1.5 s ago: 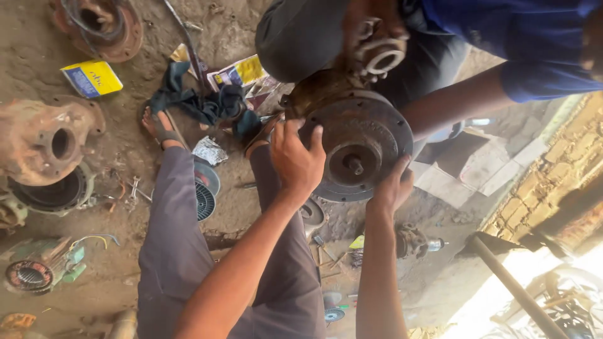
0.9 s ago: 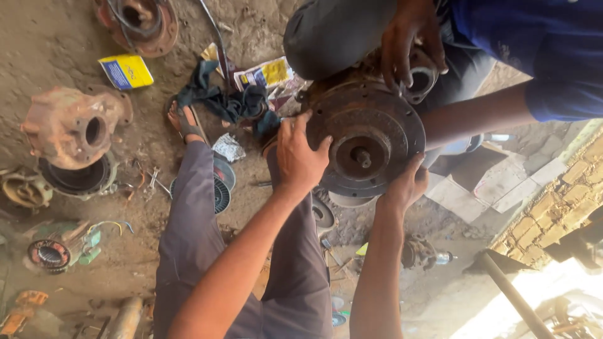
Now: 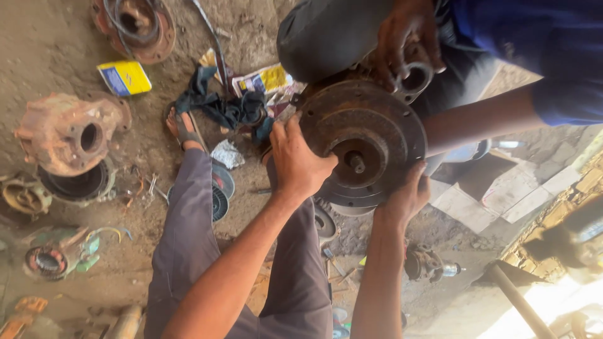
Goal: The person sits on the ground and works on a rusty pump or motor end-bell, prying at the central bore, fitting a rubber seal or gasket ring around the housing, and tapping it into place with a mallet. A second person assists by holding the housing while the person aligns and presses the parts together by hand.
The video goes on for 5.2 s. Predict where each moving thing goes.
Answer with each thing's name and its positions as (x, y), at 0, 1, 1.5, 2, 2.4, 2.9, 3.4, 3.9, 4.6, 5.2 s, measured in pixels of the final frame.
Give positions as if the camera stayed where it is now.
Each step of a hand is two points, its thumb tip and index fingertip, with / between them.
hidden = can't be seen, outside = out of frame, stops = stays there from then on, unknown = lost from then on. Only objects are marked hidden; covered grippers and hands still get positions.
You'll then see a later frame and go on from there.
round rusty metal flange plate with bolt holes: (359, 147) (312, 221) (336, 213) (353, 201) (375, 195) (370, 172) (367, 153) (354, 149) (346, 140) (343, 132)
left hand: (333, 154)/(297, 114) (285, 236)/(259, 201) (296, 224)/(268, 197) (303, 190)/(275, 179) (322, 186)/(293, 175) (323, 156)/(293, 144) (332, 147)/(302, 138) (314, 140)/(285, 135) (307, 151)/(278, 116) (305, 145)/(279, 114)
right hand: (424, 165)/(413, 156) (364, 236)/(370, 241) (407, 224)/(397, 229) (430, 210)/(417, 201) (424, 203)/(440, 206) (447, 185)/(427, 181) (436, 162)/(423, 158) (418, 156)/(407, 153) (407, 149)/(408, 151) (415, 174)/(414, 174)

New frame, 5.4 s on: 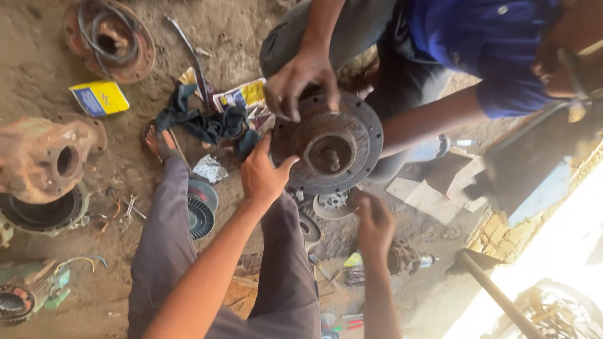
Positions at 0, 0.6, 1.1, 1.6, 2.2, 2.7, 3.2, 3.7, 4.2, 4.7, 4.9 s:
round rusty metal flange plate with bolt holes: (327, 143) (339, 151) stops
left hand: (297, 156)/(270, 130) (200, 162)/(197, 150) (182, 151)/(182, 140) (238, 80)/(232, 67) (209, 83)/(205, 61) (190, 93)/(188, 72) (183, 90)/(180, 72) (181, 87)/(176, 69) stops
right hand: (361, 199)/(359, 193) (259, 227)/(262, 218) (230, 190)/(238, 182) (247, 155)/(249, 143) (269, 155)/(280, 138) (274, 162)/(286, 147) (262, 160)/(274, 145) (265, 161)/(276, 146) stops

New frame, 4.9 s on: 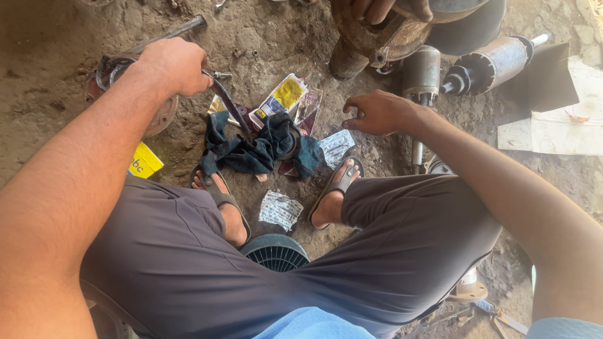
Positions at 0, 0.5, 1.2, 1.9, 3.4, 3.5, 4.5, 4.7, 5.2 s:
round rusty metal flange plate with bolt holes: (441, 8) (441, 8) (443, 9) (436, 6) outside stops
left hand: (207, 85)/(199, 68) (213, 80)/(207, 62) (257, 35)/(249, 14) (211, 89)/(205, 74) (146, 74)/(132, 59) (150, 75)/(136, 59) (189, 85)/(183, 63) stops
right hand: (344, 125)/(347, 110) (364, 104)/(366, 91) outside (502, 0)/outside (383, 53)/(412, 29) (386, 46)/(411, 27) (398, 102)/(405, 83) (387, 127)/(389, 115) (377, 131)/(379, 114)

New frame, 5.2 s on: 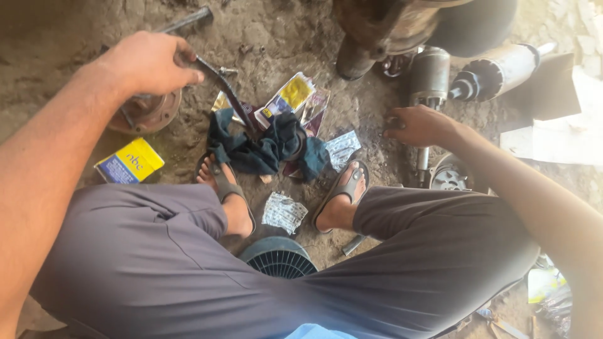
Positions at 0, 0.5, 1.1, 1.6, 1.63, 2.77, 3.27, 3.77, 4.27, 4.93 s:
round rusty metal flange plate with bolt holes: outside outside outside outside outside outside (491, 8) (482, 11) (496, 13) outside
left hand: (198, 80)/(188, 57) outside outside outside outside outside outside/(413, 2) outside (456, 2)/(437, 10) outside/(434, 10)
right hand: (387, 134)/(388, 117) (463, 31)/(459, 23) outside outside outside (551, 16)/(505, 26) (532, 56)/(482, 57) (546, 37)/(497, 42) (541, 25)/(507, 47) (502, 14)/(470, 20)

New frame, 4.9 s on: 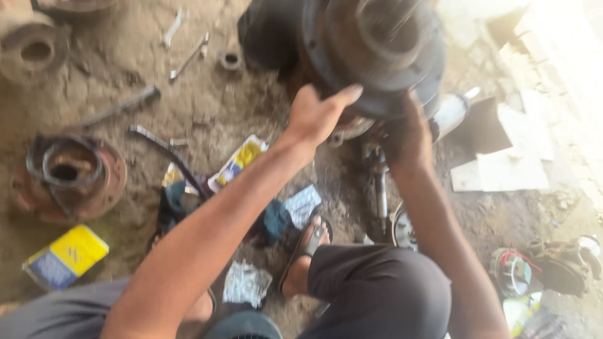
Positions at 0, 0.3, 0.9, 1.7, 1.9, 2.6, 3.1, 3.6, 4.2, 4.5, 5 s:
round rusty metal flange plate with bolt holes: (375, 45) (375, 46) (374, 43) (373, 47) (370, 62) (364, 60) (370, 52) (370, 51) (370, 51) (371, 56) (395, 96)
left hand: (358, 88)/(354, 94) (356, 93)/(356, 97) (352, 91)/(349, 102) (353, 92)/(344, 97) (345, 104)/(337, 102) (327, 112)/(321, 102) (332, 113)/(324, 100) (332, 112)/(323, 103) (338, 99)/(326, 99) (343, 98)/(332, 98) (350, 107)/(337, 94)
right hand: (415, 93)/(391, 94) (408, 97)/(390, 99) (405, 94)/(384, 99) (405, 104)/(389, 112) (403, 104)/(390, 109) (396, 118)/(384, 118) (405, 111)/(379, 115) (399, 110)/(381, 110) (397, 108)/(377, 109) (400, 109)/(381, 110) (412, 97)/(393, 107)

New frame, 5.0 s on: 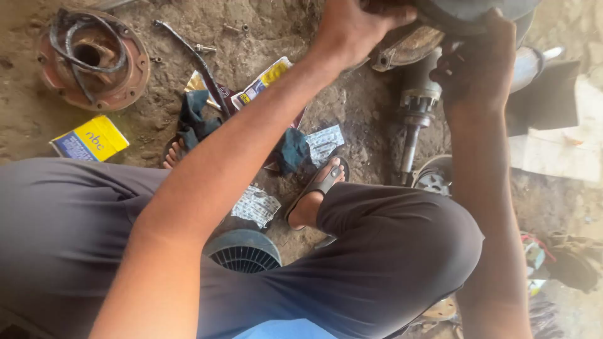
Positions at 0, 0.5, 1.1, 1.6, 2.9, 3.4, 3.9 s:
round rusty metal flange plate with bolt holes: (476, 9) outside outside outside hidden hidden hidden
left hand: (414, 18)/outside (425, 9)/(415, 0) outside outside (253, 89)/(244, 87) unknown
right hand: (498, 14)/(467, 28) (514, 12)/(490, 22) (529, 4)/(498, 13) (526, 4)/(491, 12) (459, 53)/(439, 47) (359, 81)/(357, 79) (361, 104)/(363, 97)

